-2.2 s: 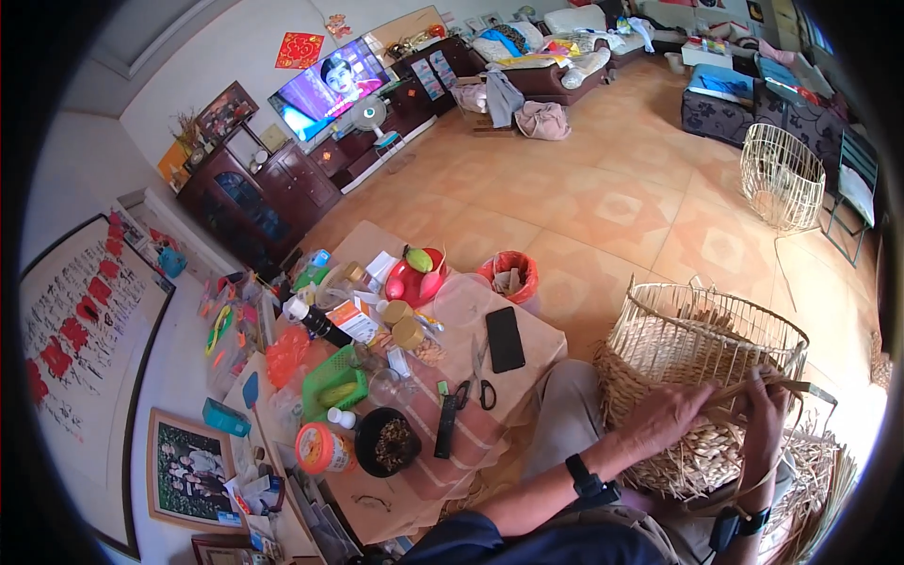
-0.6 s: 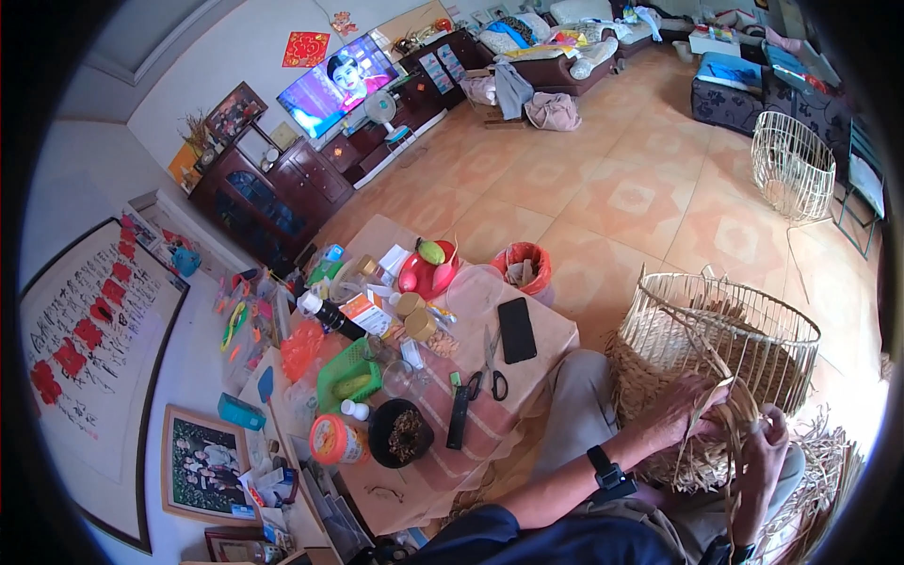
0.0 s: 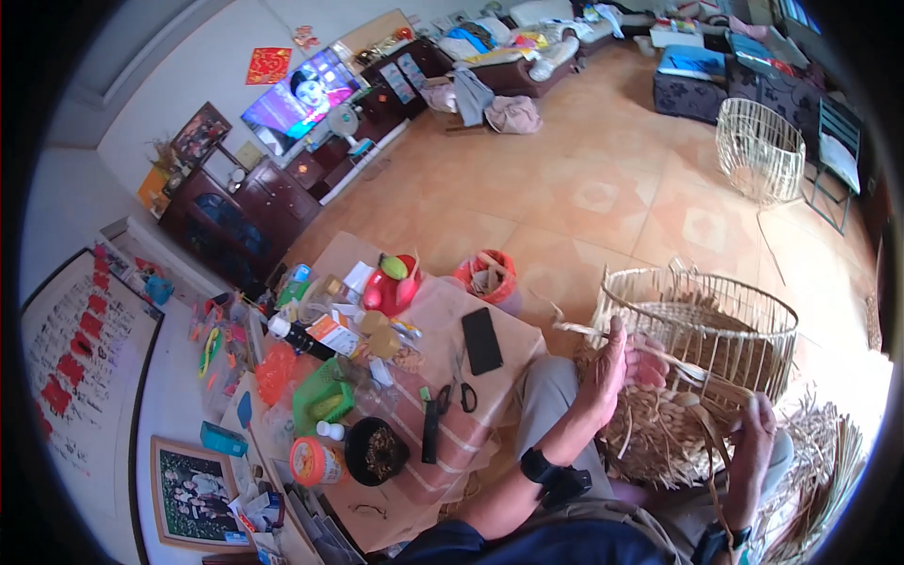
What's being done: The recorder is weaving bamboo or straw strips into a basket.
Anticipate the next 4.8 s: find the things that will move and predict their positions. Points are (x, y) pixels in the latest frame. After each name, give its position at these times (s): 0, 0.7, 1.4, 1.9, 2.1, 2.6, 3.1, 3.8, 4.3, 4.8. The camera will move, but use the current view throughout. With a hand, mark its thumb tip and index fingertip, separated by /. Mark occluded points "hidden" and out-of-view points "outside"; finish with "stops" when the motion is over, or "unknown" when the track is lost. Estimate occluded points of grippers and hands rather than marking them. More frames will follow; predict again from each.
bunch of straw weaving strips: (702, 384) (718, 418) (732, 418) (730, 419) (734, 419) (732, 418) (724, 422) (714, 425) (738, 393) (748, 370)
left hand: (614, 321)/(659, 347) (695, 399)/(693, 389) (690, 408)/(705, 387) (694, 402)/(711, 382) (702, 397)/(718, 371) (704, 391)/(714, 377) (707, 395)/(712, 385) (705, 395)/(709, 386) (696, 405)/(702, 386) (696, 410)/(712, 378)
right hand: (754, 395)/(745, 408) (784, 419)/(777, 416) (807, 445)/(809, 425) (793, 454)/(783, 455) (805, 462)/(812, 446) (824, 449)/(823, 439) (727, 459)/(746, 440) (710, 462)/(708, 465) (832, 408)/(802, 395) (750, 366)/(749, 367)

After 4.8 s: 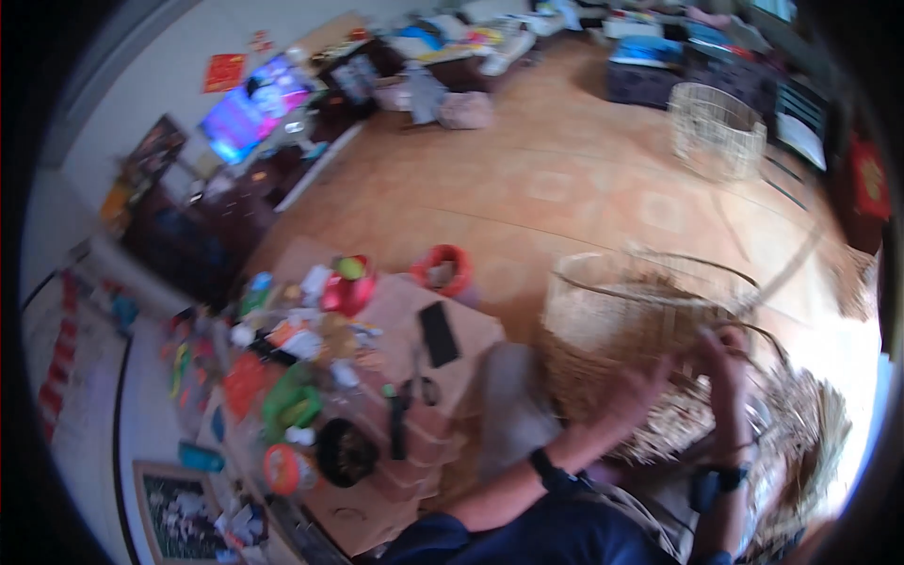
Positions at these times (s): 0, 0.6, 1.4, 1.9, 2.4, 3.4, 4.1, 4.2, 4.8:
bunch of straw weaving strips: (702, 339) (687, 342) (668, 327) (681, 354) (682, 372) (695, 391) (691, 393) (688, 390) (714, 372)
left hand: (654, 383)/(665, 350) (661, 386)/(663, 353) (658, 416)/(671, 361) (659, 411)/(671, 350) (648, 417)/(667, 371) (640, 376)/(658, 373) (664, 370)/(671, 359) (665, 368)/(672, 357) (667, 381)/(667, 366)
right hand: (703, 334)/(703, 336) (676, 338)/(680, 340) (685, 352)/(689, 318) (725, 330)/(731, 321) (685, 399)/(708, 375) (778, 397)/(776, 387) (679, 423)/(699, 406) (677, 422)/(695, 411) (794, 392)/(758, 401)

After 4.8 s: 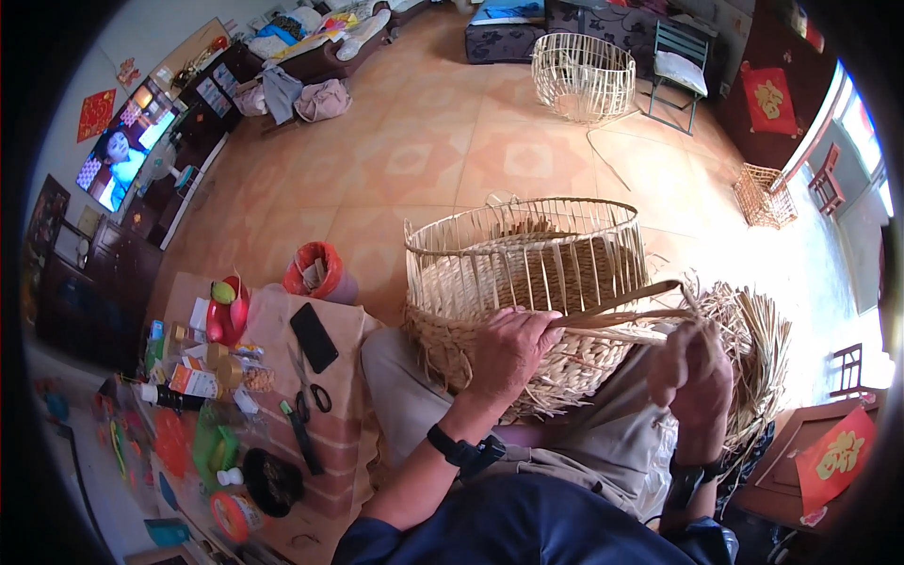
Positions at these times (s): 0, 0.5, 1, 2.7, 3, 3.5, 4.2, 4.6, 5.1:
bunch of straw weaving strips: (610, 314) (606, 271) (567, 291) (587, 318) (576, 325) (572, 326) (561, 337) (540, 354) (564, 274)
left hand: (558, 333)/(554, 318) (572, 332)/(562, 297) (576, 336)/(563, 308) (584, 320)/(566, 332) (557, 318)/(539, 337) (521, 306)/(511, 315) (498, 318)/(518, 306) (497, 317)/(515, 303) (524, 327)/(516, 314)
right hand: (711, 322)/(667, 339) (598, 267)/(593, 271) (573, 292)/(565, 276) (634, 281)/(633, 280) (621, 282)/(622, 284) (620, 291)/(617, 286) (677, 334)/(657, 335) (538, 419)/(532, 401) (662, 267)/(609, 283)

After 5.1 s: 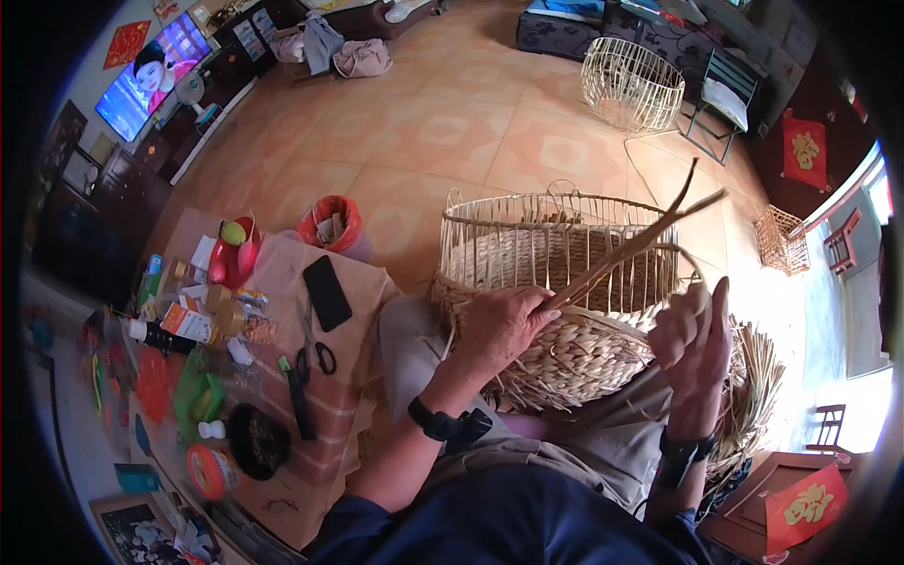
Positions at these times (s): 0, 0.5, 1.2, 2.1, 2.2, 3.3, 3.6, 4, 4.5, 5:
bunch of straw weaving strips: (600, 268) (587, 232) (538, 272) (589, 314) (586, 314) (601, 319) (581, 312) (580, 326) (598, 285) (618, 255)
left hand: (552, 315)/(546, 301) (559, 325)/(542, 279) (565, 327)/(561, 297) (545, 328)/(552, 302) (538, 321)/(549, 298) (535, 312)/(561, 295) (545, 330)/(560, 294) (553, 334)/(569, 295) (562, 315)/(558, 299) (585, 332)/(571, 281)
right hand: (705, 279)/(656, 285) (581, 228)/(574, 234) (562, 281)/(564, 279) (608, 339)/(620, 309) (597, 341)/(612, 313) (648, 364)/(635, 370) (572, 351)/(582, 331) (591, 379)/(595, 377) (639, 329)/(626, 323) (607, 250)/(596, 262)

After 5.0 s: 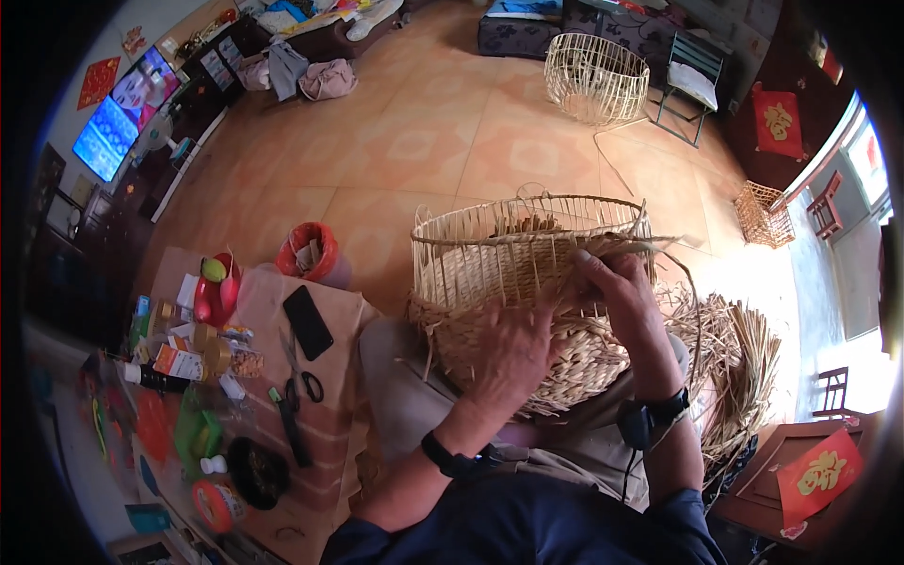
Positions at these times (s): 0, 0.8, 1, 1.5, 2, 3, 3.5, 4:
partly woven straw basket: (531, 302) (533, 302) (535, 302) (542, 296) (542, 295) (575, 294) (563, 289) (567, 288)
bunch of straw weaving strips: (593, 257) (547, 295) (577, 318) (593, 324) (595, 331) (579, 344) (567, 347) (590, 342)
left hand: (567, 337)/(547, 287) (564, 362)/(548, 305) (565, 365)/(550, 315) (533, 315)/(548, 301) (543, 315)/(557, 295) (509, 300)/(508, 285) (509, 307)/(510, 294) (532, 306)/(525, 294)
right hand: (580, 253)/(571, 266) (567, 301)/(568, 268) (609, 329)/(607, 312) (648, 299)/(638, 311) (621, 334)/(623, 334) (651, 420)/(649, 418) (613, 431)/(615, 423) (666, 407)/(666, 410)

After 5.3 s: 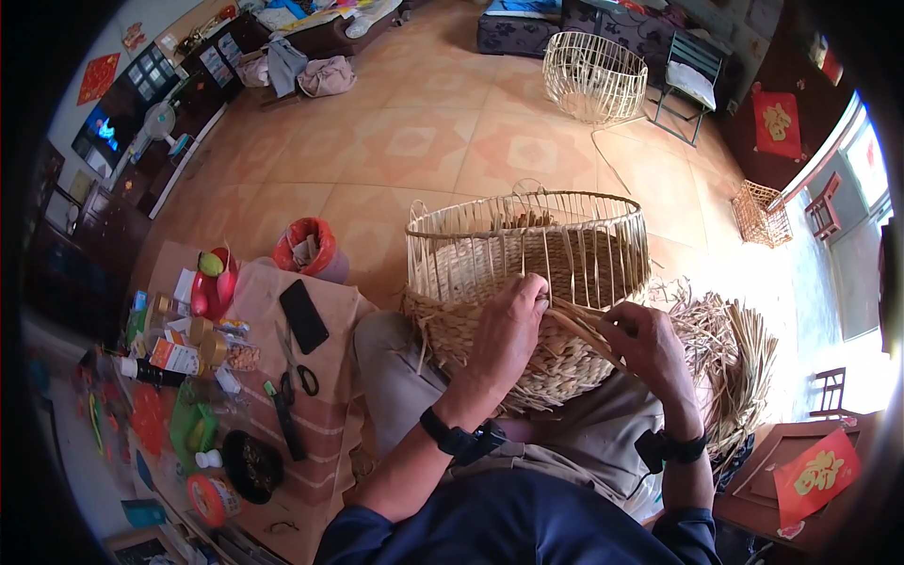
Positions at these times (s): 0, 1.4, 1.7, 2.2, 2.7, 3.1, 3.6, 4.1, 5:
partly woven straw basket: (527, 297) (532, 295) (529, 294) (531, 297) (525, 295) (527, 292) (526, 294) (531, 288) (544, 288)
bunch of straw weaving strips: (579, 325) (572, 325) (583, 294) (614, 249) (563, 302) (549, 280) (580, 292) (581, 306) (559, 354)
left hand: (541, 304)/(541, 290) (541, 303)/(547, 292) (552, 314)/(548, 300) (569, 323)/(557, 281) (572, 329)/(553, 290) (573, 332)/(567, 293) (570, 332)/(568, 298) (551, 343)/(553, 304) (462, 298)/(466, 292)
right hand: (604, 327)/(606, 332) (580, 360)/(579, 356) (682, 276)/(644, 283) (598, 251)/(596, 262) (574, 277)/(571, 273) (584, 283)/(582, 257) (595, 293)/(602, 294) (582, 310)/(586, 320) (635, 407)/(606, 424)

